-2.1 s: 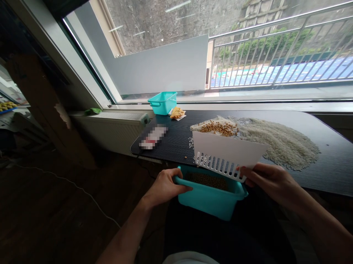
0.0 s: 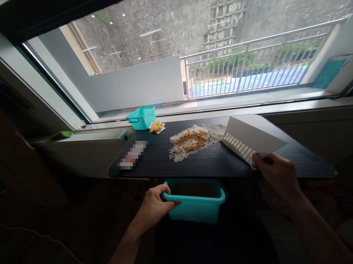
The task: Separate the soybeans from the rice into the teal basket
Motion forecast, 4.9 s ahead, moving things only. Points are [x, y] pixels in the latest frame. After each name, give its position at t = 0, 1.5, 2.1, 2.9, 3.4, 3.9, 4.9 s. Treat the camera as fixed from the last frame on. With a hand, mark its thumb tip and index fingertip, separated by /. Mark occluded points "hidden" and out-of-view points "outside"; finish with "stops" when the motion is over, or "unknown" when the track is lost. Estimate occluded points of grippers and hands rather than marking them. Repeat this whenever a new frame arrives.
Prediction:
teal plastic basket with soybeans: [195, 200] [210, 205] [229, 210] [224, 209] [221, 207] [220, 207] [216, 206]
white slotted plastic scraper: [249, 141] [211, 146] [241, 155] [221, 144] [229, 147] [238, 154] [231, 156]
pile of soybeans mixed with rice: [191, 141] [185, 148] [189, 145] stops
left hand: [177, 201]/[167, 200] [189, 201]/[176, 199] [207, 205]/[191, 200] [202, 204]/[188, 200] [201, 203]/[185, 199] [201, 202]/[185, 199] [197, 202]/[182, 199]
right hand: [251, 152]/[255, 160] [220, 153]/[226, 160] [254, 164]/[262, 171] [231, 150]/[236, 156] [242, 156]/[243, 161] [249, 163]/[254, 169] [244, 167]/[246, 169]

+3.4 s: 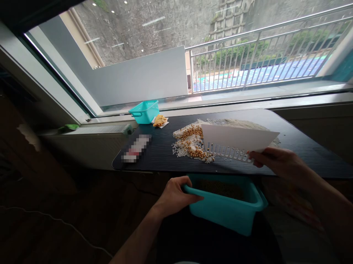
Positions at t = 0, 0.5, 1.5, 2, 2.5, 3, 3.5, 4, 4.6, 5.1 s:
white slotted plastic scraper: [235, 143] [244, 150] [236, 152] [249, 153] [245, 147] [234, 142] [242, 138] [245, 134] [260, 137] [270, 150]
right hand: [248, 152]/[249, 157] [257, 160]/[261, 166] [251, 163]/[253, 165] [264, 166]/[266, 167] [258, 160]/[260, 166] [247, 150]/[248, 156] [253, 150]/[255, 156] [249, 146]/[253, 151] [270, 151]/[275, 156] [282, 168]/[286, 169]

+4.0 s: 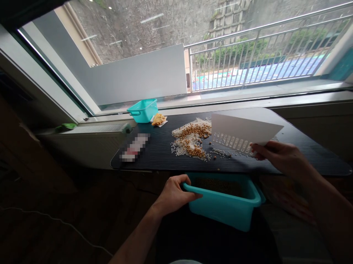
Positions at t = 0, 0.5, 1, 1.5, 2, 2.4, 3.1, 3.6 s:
teal plastic basket with soybeans: [222, 200] [226, 201] [229, 203] [229, 202] [218, 197] [214, 197] [209, 196] [209, 195]
white slotted plastic scraper: [243, 133] [259, 135] [269, 148] [248, 154] [230, 159] [217, 157] [227, 146] [237, 149]
left hand: [201, 195]/[187, 191] [205, 194]/[190, 190] [208, 196]/[192, 190] [207, 195]/[191, 190] [199, 192]/[184, 188] [195, 192]/[181, 188] [191, 191]/[178, 189] [191, 191]/[178, 189]
right hand: [248, 144]/[252, 149] [268, 149]/[273, 154] [280, 166]/[284, 167] unknown

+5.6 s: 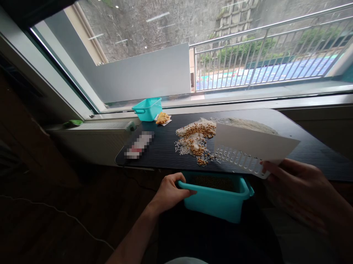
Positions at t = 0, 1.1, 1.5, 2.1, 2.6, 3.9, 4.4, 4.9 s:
white slotted plastic scraper: [250, 148] [241, 151] [236, 151] [243, 153] [237, 155] [231, 161] [241, 154] hidden
right hand: [261, 161]/[262, 169] [254, 163]/[255, 169] [249, 163]/[251, 169] [257, 167]/[255, 169] [251, 168]/[250, 173] [245, 178]/[244, 183] [249, 169]/[248, 173] unknown

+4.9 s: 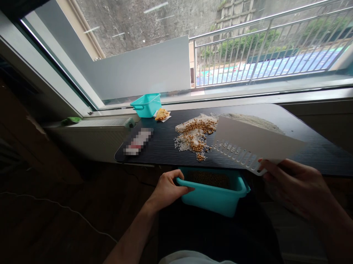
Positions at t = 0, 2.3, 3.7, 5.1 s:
teal plastic basket with soybeans: [212, 191] [188, 186] [209, 193] [206, 192]
white slotted plastic scraper: hidden [197, 146] hidden [231, 149]
left hand: [194, 188]/[181, 185] [171, 185]/[158, 183] [190, 190]/[177, 188] [187, 190]/[174, 186]

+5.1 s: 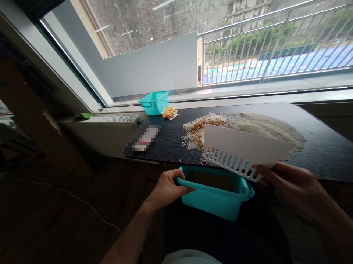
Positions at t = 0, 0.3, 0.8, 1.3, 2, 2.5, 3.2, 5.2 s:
teal plastic basket with soybeans: [214, 192] [214, 192] [199, 188] [184, 184] [216, 195] [216, 195] [215, 194] [227, 199]
white slotted plastic scraper: [243, 150] [251, 154] [230, 144] [185, 148] [231, 150] [240, 155] [232, 154] hidden
left hand: [195, 189]/[181, 184] [194, 189]/[181, 184] [182, 185]/[168, 182] [168, 183]/[156, 181] [195, 190]/[180, 185] [196, 191]/[181, 185] [195, 190]/[181, 185] [204, 191]/[190, 185]
right hand: [253, 167]/[253, 171] [263, 174]/[259, 173] [238, 158]/[240, 163] [195, 151]/[205, 156] [243, 165]/[244, 164] [251, 174]/[253, 173] [243, 172]/[243, 174] unknown

